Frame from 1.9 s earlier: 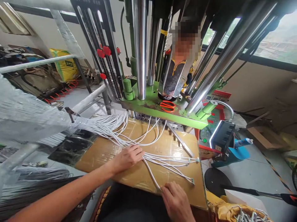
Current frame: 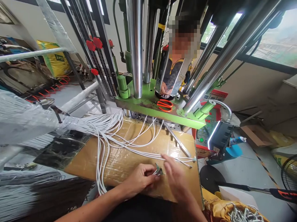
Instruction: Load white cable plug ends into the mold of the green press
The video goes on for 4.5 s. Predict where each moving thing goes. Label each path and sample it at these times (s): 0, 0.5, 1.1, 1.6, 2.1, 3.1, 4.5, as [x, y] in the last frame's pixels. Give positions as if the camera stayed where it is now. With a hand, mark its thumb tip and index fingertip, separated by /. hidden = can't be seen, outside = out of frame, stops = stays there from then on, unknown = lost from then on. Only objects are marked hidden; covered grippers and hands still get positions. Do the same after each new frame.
bunch of white cables with plug ends: [151, 173] [146, 162] [153, 176] [154, 178] [154, 178] [146, 172] [141, 168]
long metal plug holder bar: [177, 140] [175, 136] [162, 152] [162, 154] stops
left hand: [162, 176]/[159, 180] [156, 164]/[150, 163] [155, 179]/[161, 178] [155, 178]/[162, 179] [155, 179]/[162, 179] [152, 166]/[151, 170] [152, 152]/[152, 153]
right hand: [166, 163]/[162, 153] [184, 148]/[182, 147] [163, 172]/[163, 158] [161, 174]/[164, 157] [161, 174]/[164, 158] [157, 173]/[162, 157] [157, 172]/[162, 158]

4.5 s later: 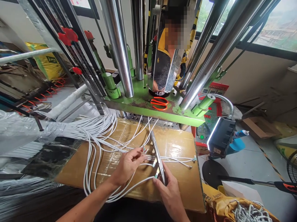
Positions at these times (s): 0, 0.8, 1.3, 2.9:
bunch of white cables with plug ends: [137, 173] [137, 171] [141, 170] [147, 156]
long metal plug holder bar: [158, 158] [158, 158] [165, 159] [164, 145]
left hand: [147, 156]/[147, 156] [149, 156]/[154, 156] [151, 151]/[154, 150] [147, 124]/[148, 113]
right hand: [154, 177]/[159, 160] [154, 177]/[159, 161] [164, 180]/[166, 162] [152, 102]/[155, 101]

